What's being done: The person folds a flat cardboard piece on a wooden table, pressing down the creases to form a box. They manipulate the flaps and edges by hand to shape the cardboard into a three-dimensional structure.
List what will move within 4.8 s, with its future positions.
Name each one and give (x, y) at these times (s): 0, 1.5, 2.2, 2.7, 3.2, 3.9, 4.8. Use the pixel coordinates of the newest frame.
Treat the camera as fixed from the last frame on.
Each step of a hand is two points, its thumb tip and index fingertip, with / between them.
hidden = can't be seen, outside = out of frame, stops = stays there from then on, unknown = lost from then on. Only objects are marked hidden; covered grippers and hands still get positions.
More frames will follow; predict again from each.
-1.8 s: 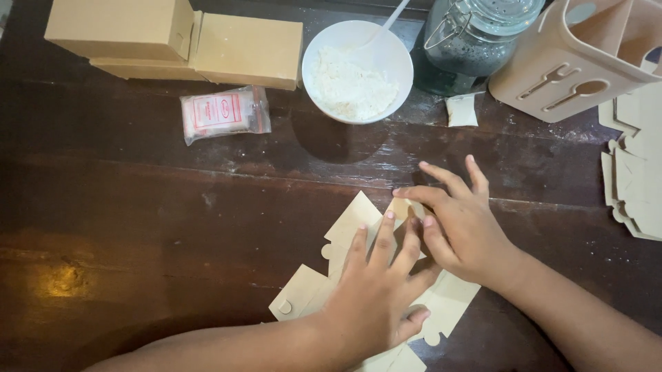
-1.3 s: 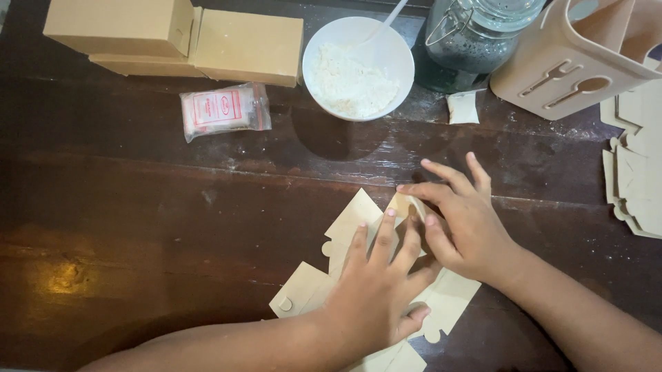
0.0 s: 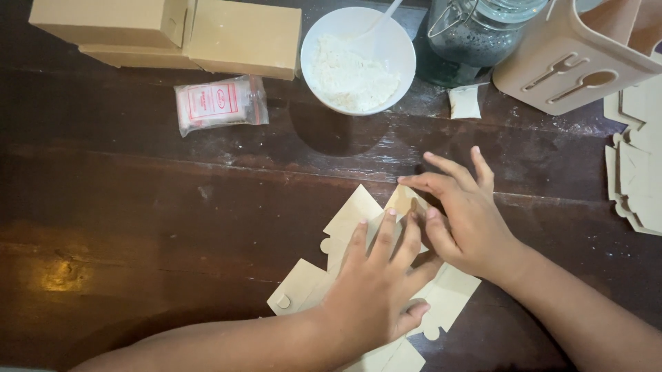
left hand: (423, 309)/(441, 248) (422, 309)/(442, 250) (424, 310)/(441, 248) (425, 309)/(439, 250) (426, 309)/(442, 249) (425, 309)/(441, 251) (424, 308)/(430, 257)
right hand: (434, 208)/(408, 186) (429, 206)/(405, 194) (422, 205)/(402, 194) (422, 205)/(400, 196) (422, 208)/(399, 198) (425, 200)/(398, 193) (414, 225)/(379, 207)

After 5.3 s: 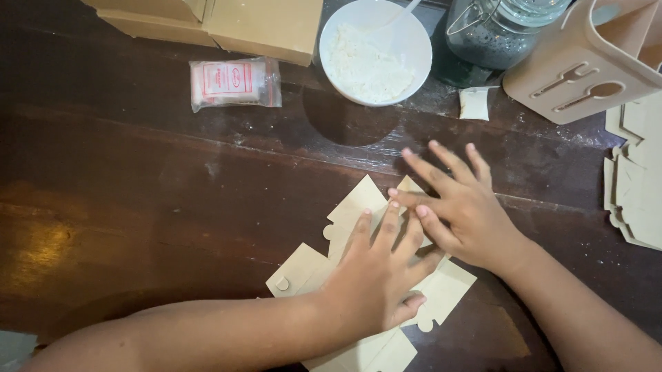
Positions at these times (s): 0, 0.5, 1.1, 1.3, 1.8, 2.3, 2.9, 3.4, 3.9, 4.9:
flat die-cut cardboard box blank: (367, 277) (367, 277) (367, 277) (368, 277) (370, 281) (369, 259) (369, 258) (365, 260) (366, 248) (365, 250)
left hand: (423, 301)/(444, 245) (421, 302)/(440, 246) (420, 300)/(442, 244) (421, 301)/(440, 244) (409, 262)/(403, 191) (389, 217)/(381, 169) (394, 221)/(390, 157) (391, 223)/(381, 169) (402, 203)/(398, 141) (390, 199)/(391, 150)
right hand: (419, 208)/(390, 195) (417, 200)/(407, 182) (426, 200)/(409, 186) (427, 197)/(410, 182) (432, 189)/(426, 165) (423, 187)/(424, 168) (420, 195)/(407, 163) (409, 208)/(393, 177) (411, 207)/(396, 168) (412, 208)/(397, 170)

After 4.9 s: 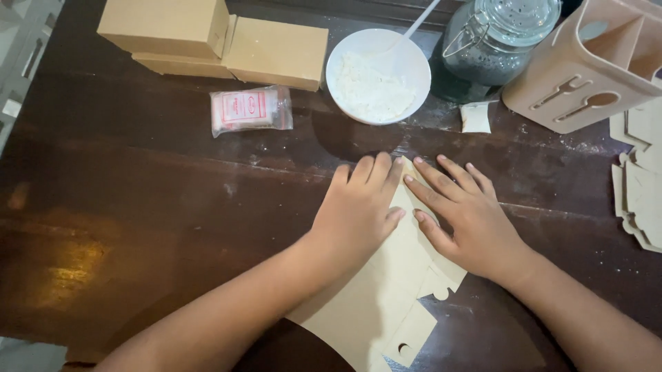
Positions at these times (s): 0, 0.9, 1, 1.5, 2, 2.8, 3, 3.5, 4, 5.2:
left hand: (398, 211)/(396, 165) (404, 207)/(400, 159) (403, 208)/(401, 159) (395, 222)/(394, 175) (396, 223)/(396, 173) (406, 221)/(400, 164) (401, 230)/(395, 173) (410, 212)/(405, 159) (411, 218)/(401, 160) (410, 237)/(395, 170)

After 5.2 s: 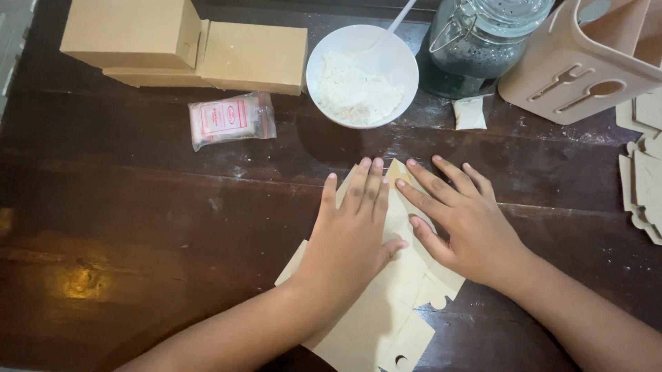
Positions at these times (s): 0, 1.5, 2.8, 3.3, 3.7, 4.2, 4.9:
left hand: (405, 244)/(385, 176) (398, 234)/(382, 181) (399, 236)/(383, 181) (409, 216)/(395, 159) (405, 229)/(394, 163) (401, 236)/(388, 172) (406, 226)/(394, 165)

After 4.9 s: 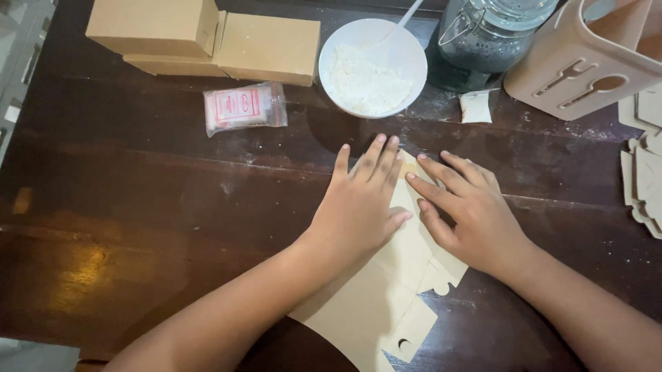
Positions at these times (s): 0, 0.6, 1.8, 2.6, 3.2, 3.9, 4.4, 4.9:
left hand: (411, 214)/(402, 154) (397, 217)/(396, 164) (389, 214)/(395, 165) (396, 223)/(396, 166) (399, 207)/(402, 154) (392, 225)/(392, 170) (401, 211)/(398, 155) (395, 218)/(394, 164)

